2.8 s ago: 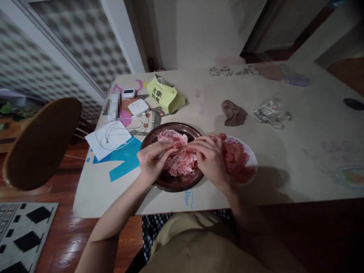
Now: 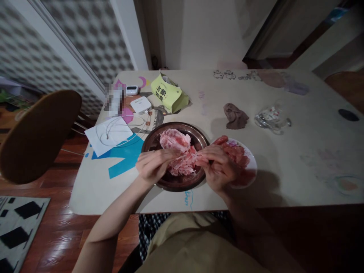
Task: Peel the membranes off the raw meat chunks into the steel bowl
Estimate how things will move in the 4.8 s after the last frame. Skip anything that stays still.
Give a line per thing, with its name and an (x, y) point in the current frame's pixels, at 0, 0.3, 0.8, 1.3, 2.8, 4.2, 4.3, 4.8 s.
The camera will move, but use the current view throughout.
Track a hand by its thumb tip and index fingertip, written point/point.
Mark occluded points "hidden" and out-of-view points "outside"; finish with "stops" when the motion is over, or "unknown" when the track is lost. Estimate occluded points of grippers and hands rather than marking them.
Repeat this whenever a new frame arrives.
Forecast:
pink meat chunk with membrane: (177, 159) (186, 158) (188, 158) (187, 159) (181, 159) (179, 159) (178, 159) (182, 160)
left hand: (170, 157)/(178, 157) (179, 161)/(187, 156) (178, 166)/(188, 158) (178, 169)/(187, 161) (176, 168)/(181, 161) (176, 158)/(182, 156) (177, 158)/(182, 156) (178, 161)/(180, 158)
right hand: (197, 160)/(203, 157) (191, 162)/(196, 159) (189, 164)/(191, 162) (187, 168)/(190, 162) (194, 160)/(191, 154) (231, 159)/(229, 150) (223, 158)/(223, 149) (187, 160)/(180, 158)

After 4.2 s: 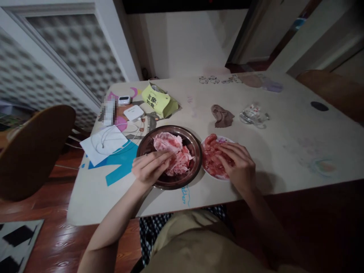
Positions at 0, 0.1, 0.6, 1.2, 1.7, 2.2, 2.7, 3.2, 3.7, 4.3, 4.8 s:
pink meat chunk with membrane: (170, 158) (170, 158) (173, 158) (169, 159) (171, 157) (171, 152) (171, 153) (164, 158) (160, 150) (154, 148) (157, 148)
left hand: (168, 157)/(172, 154) (169, 157)/(172, 154) (170, 159)/(171, 157) (168, 160)/(167, 159) (164, 163)/(174, 157) (164, 155)/(173, 153) (164, 155)/(172, 154) (170, 169)/(176, 151) (156, 150)/(167, 146) (154, 147)/(165, 140) (164, 148)/(163, 136)
right hand: (218, 154)/(216, 146) (211, 153)/(209, 145) (177, 157)/(170, 156) (186, 156)/(181, 153) (214, 149)/(212, 148) (196, 153)/(194, 150) (178, 153)/(177, 156) (173, 156)/(173, 158) (182, 163)/(176, 162) (136, 201)/(132, 202) (166, 168)/(164, 171)

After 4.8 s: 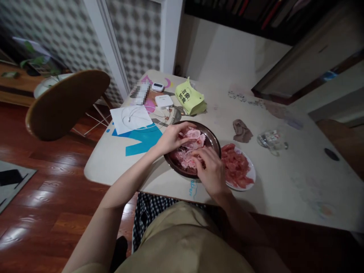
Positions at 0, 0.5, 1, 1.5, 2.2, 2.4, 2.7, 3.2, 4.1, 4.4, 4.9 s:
pink meat chunk with membrane: (187, 137) (193, 144) (202, 145) (207, 148) (208, 149) (206, 149) (205, 149) (207, 150) (197, 145) (189, 140) (193, 139)
left hand: (194, 140)/(196, 129) (195, 147)/(197, 141) (196, 148)/(206, 143) (196, 152)/(210, 147) (197, 152)/(211, 149) (197, 156)/(211, 149) (195, 156)/(209, 148) (202, 159)/(208, 158) (203, 148)/(203, 141) (197, 142)/(195, 136) (199, 141)/(201, 135)
right hand: (193, 157)/(189, 159) (204, 147)/(197, 144) (205, 152)/(202, 146) (205, 157)/(207, 148) (209, 157)/(211, 150) (204, 160)/(207, 151) (207, 162)/(205, 153) (211, 157)/(207, 153) (217, 141)/(217, 140) (220, 140)/(219, 139) (216, 138)/(215, 138)

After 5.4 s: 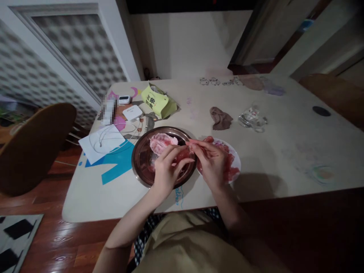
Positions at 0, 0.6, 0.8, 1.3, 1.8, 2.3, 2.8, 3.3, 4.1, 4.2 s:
pink meat chunk with membrane: (183, 153) (214, 159) (217, 161) (218, 160) (219, 160) (215, 161) (216, 160) (224, 163) (224, 161) (216, 163)
left hand: (191, 157)/(188, 149) (222, 159)/(222, 155) (226, 160)/(225, 158) (224, 160)/(225, 155) (232, 159)/(229, 155) (224, 161)/(225, 157) (220, 161)/(226, 155) (233, 163)/(228, 159) (223, 162)/(226, 158) (219, 162)/(224, 157)
right hand: (192, 145)/(190, 141) (231, 153)/(225, 149) (237, 153)/(230, 149) (249, 147)/(242, 145) (242, 148)/(235, 147) (244, 150)/(237, 148) (243, 149)/(238, 148) (238, 158)/(233, 152) (241, 172)/(240, 167) (244, 167)/(245, 162)

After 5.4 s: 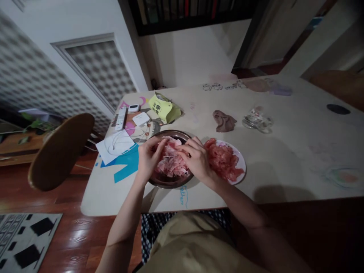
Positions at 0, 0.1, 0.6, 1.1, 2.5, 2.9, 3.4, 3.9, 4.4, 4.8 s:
pink meat chunk with membrane: (164, 148) (160, 149) (161, 150) (205, 159) (230, 165) (224, 164) (224, 160) (226, 163) (228, 164) (230, 163)
left hand: (166, 140)/(168, 142) (158, 138)/(163, 138) (156, 143)/(163, 139) (204, 155)/(209, 150) (230, 166)/(237, 158) (222, 164)/(230, 156) (225, 164)/(225, 146) (224, 165)/(229, 152) (226, 163)/(231, 148) (227, 164)/(237, 150)
right hand: (177, 150)/(174, 149) (173, 150)/(168, 150) (168, 150)/(165, 146) (216, 158)/(211, 156) (237, 163)/(232, 164) (238, 163)/(232, 162) (235, 165)/(235, 155) (236, 166)/(233, 160) (237, 166)/(235, 163) (237, 167)/(236, 163)

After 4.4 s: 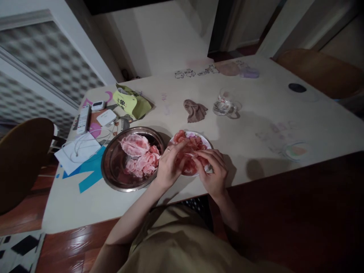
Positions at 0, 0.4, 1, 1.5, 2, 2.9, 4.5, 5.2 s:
pink meat chunk with membrane: (187, 157) (189, 155) (186, 155) (186, 155) (183, 150) (187, 152) (196, 162) (192, 164)
left hand: (186, 156)/(187, 141) (187, 157)/(192, 142) (185, 153)/(188, 135) (186, 154)/(189, 137) (182, 150)/(185, 134) (189, 152)/(191, 145) (189, 164)/(196, 161) (197, 166)/(199, 154)
right hand: (196, 157)/(194, 154) (196, 158)/(193, 155) (191, 155)/(188, 153) (190, 152)/(188, 154) (191, 156)/(186, 150) (198, 155)/(195, 146) unknown

